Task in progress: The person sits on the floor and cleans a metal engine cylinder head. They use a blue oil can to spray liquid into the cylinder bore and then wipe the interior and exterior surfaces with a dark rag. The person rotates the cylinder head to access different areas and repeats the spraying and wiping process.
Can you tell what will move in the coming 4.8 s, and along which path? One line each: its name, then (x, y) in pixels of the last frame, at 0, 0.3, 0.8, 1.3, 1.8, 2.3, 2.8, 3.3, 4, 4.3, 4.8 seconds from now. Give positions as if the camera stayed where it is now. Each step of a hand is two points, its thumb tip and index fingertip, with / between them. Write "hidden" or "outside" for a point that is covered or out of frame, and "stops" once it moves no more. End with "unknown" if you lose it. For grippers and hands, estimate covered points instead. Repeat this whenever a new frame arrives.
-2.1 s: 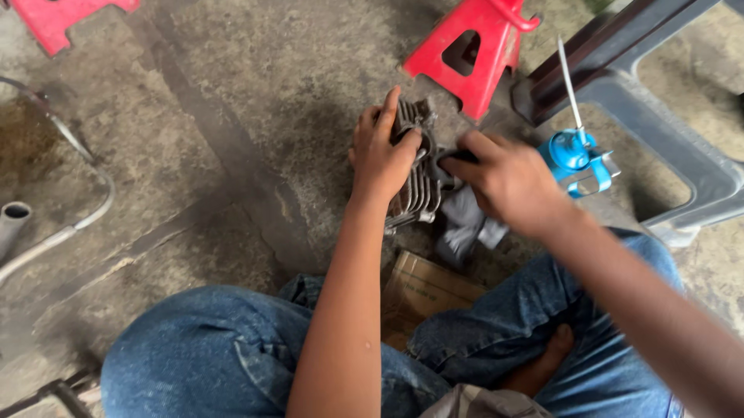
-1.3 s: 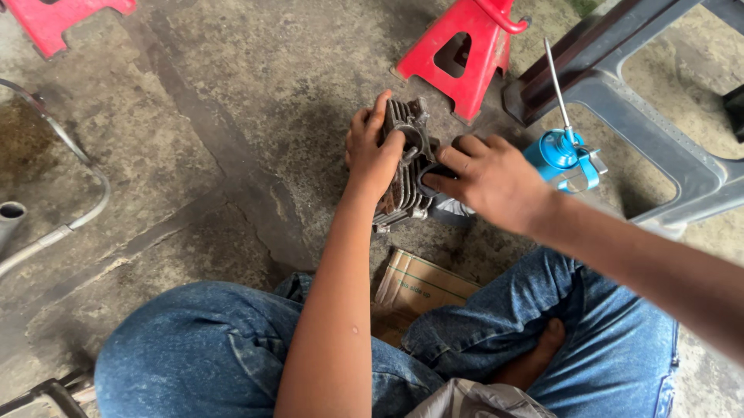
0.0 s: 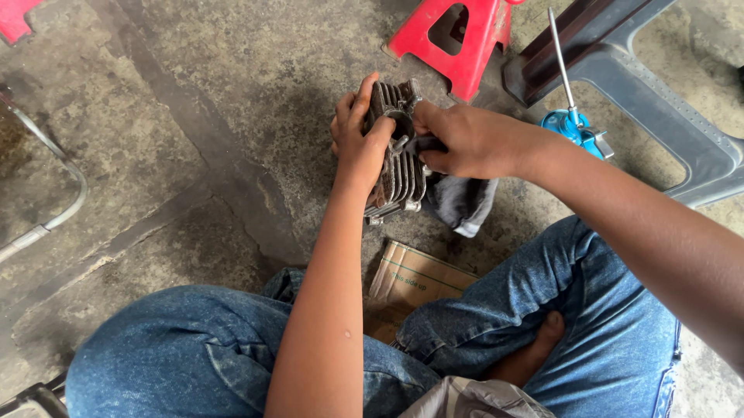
dark grey rag: (460, 195) (455, 189) (441, 206) (436, 210) (432, 214) (423, 225) (403, 225) (411, 219) (416, 222) (409, 222) (423, 219)
right hand: (426, 160)/(428, 135) (427, 157)/(420, 133) (412, 154)/(413, 142) (425, 165)/(416, 159) (419, 173)/(417, 153) (420, 184)/(425, 177) (414, 213)/(415, 203) (418, 168)/(417, 160) (408, 154)/(414, 148) (422, 171)/(414, 154) (416, 150)/(420, 139)

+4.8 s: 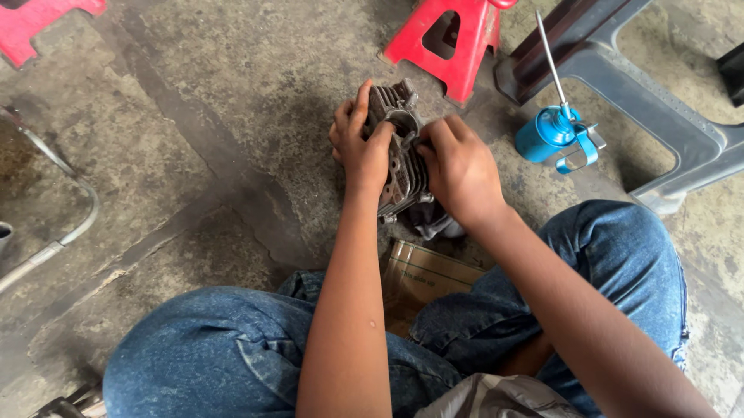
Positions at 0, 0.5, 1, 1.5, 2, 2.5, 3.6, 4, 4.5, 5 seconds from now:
dark grey rag: (432, 216) (422, 219) (428, 213) (443, 217) (429, 221) (428, 212) (446, 212) (439, 208) (439, 213) (463, 220)
right hand: (422, 151)/(426, 140) (439, 192)/(431, 171) (432, 158)/(426, 144) (447, 160)/(453, 153) (441, 200)/(436, 189) (439, 184)/(434, 173) (434, 162)/(431, 150) (433, 163)/(429, 153) (427, 148)/(429, 142) (484, 188)/(484, 187)

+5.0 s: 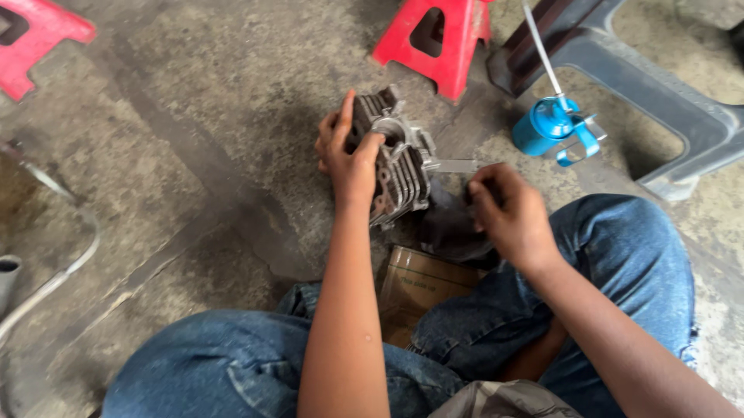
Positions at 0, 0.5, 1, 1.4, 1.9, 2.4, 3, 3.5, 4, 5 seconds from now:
finned metal cylinder head: (391, 157) (389, 154) (387, 154) (385, 158) (387, 197) (381, 191) (375, 191) (363, 182) (348, 171) (327, 161)
dark grey rag: (453, 228) (450, 237) (447, 231) (453, 232) (444, 250) (429, 247) (435, 245) (443, 241) (431, 239) (406, 238)
left hand: (382, 138)/(352, 95) (378, 138)/(349, 93) (378, 137)/(349, 93) (374, 141)/(354, 108) (377, 187)/(368, 130) (378, 170)/(335, 152) (329, 127)/(341, 144) (319, 120)/(319, 122) (285, 139)/(286, 144) (255, 152)/(281, 134)
right hand: (472, 194)/(472, 192) (448, 228)/(447, 218) (452, 211)/(457, 194) (466, 202)/(469, 193) (458, 192)/(454, 190) (439, 188)/(429, 190) (416, 174)/(410, 184) (412, 157)/(401, 157) (451, 188)/(442, 188) (407, 197)/(402, 195)

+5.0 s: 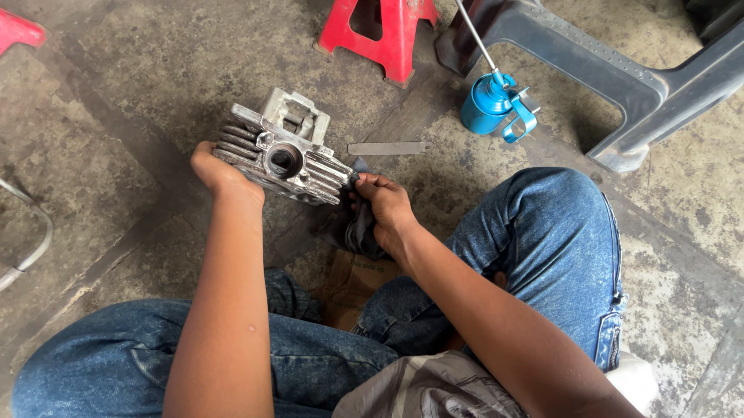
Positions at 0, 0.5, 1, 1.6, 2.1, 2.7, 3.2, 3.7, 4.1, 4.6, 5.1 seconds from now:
finned metal cylinder head: (282, 149) (283, 149) (286, 151) (284, 148) (283, 152) (285, 154) (286, 152) (301, 149) (294, 145) (290, 145) (281, 141)
dark grey rag: (360, 221) (360, 219) (365, 223) (345, 215) (333, 220) (332, 222) (353, 221) (357, 221) (362, 214) (353, 218) (354, 222)
left hand: (209, 142)/(234, 124) (213, 144)/(236, 124) (213, 143)/(234, 127) (215, 145)/(235, 130) (215, 149)/(231, 137) (218, 149)/(238, 134) (215, 151)/(234, 133) (228, 138)/(235, 138) (216, 132)/(215, 132) (213, 132)/(217, 132) (208, 138)/(225, 127)
right hand: (359, 180)/(354, 179) (357, 181)/(351, 177) (372, 180)/(363, 174) (333, 190)/(325, 175) (331, 188)/(322, 175) (337, 191)/(333, 183) (358, 179)/(355, 182) (364, 182)/(357, 181) (363, 181)/(354, 176) (360, 186)/(351, 178) (360, 187)/(342, 165)

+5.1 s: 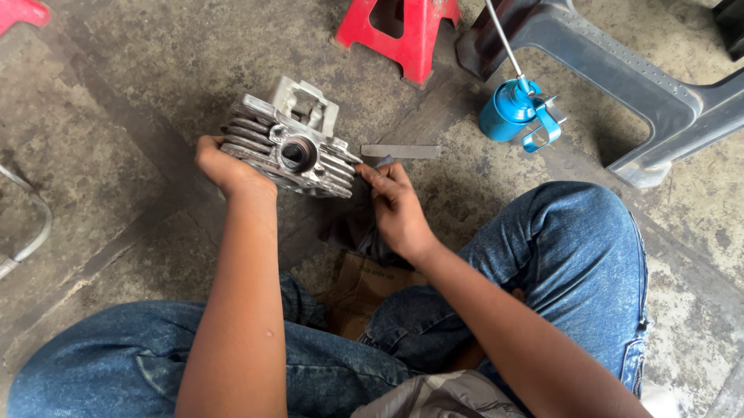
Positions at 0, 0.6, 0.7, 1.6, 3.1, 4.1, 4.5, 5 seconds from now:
dark grey rag: (366, 230) (374, 224) (384, 220) (374, 219) (353, 226) (359, 229) stops
right hand: (374, 194)/(357, 170) (390, 205)/(380, 187) (403, 186)/(389, 177) (381, 174)/(376, 175) (351, 174)/(359, 167) (354, 173)/(365, 162) (350, 175)/(349, 167) (365, 185)/(365, 179)

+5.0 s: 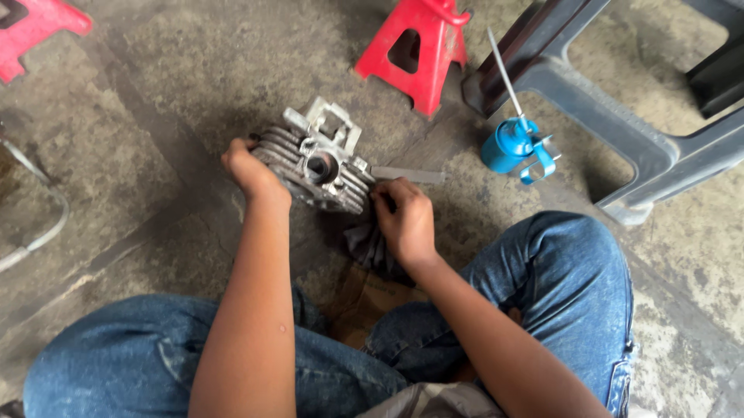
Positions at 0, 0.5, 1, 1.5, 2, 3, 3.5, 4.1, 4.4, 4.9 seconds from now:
dark grey rag: (370, 242) (369, 244) (373, 247) (372, 241) (366, 229) (385, 226) (363, 237) (359, 243) (350, 237) (365, 231)
left hand: (244, 139)/(252, 139) (244, 146)/(247, 145) (248, 143)/(255, 141) (245, 142)/(248, 143) (243, 143)/(245, 145) (243, 150)/(242, 151) (243, 143)/(244, 142) (242, 144)/(242, 143) (235, 148)/(244, 147) (242, 142)/(261, 144)
right hand: (378, 198)/(379, 193) (370, 191)/(370, 185) (379, 208)/(371, 184) (380, 203)/(378, 194) (363, 181)/(364, 170) (406, 184)/(401, 179) (368, 214)/(358, 197) (373, 214)/(360, 193) (367, 226)/(343, 193) (375, 176)/(372, 167)

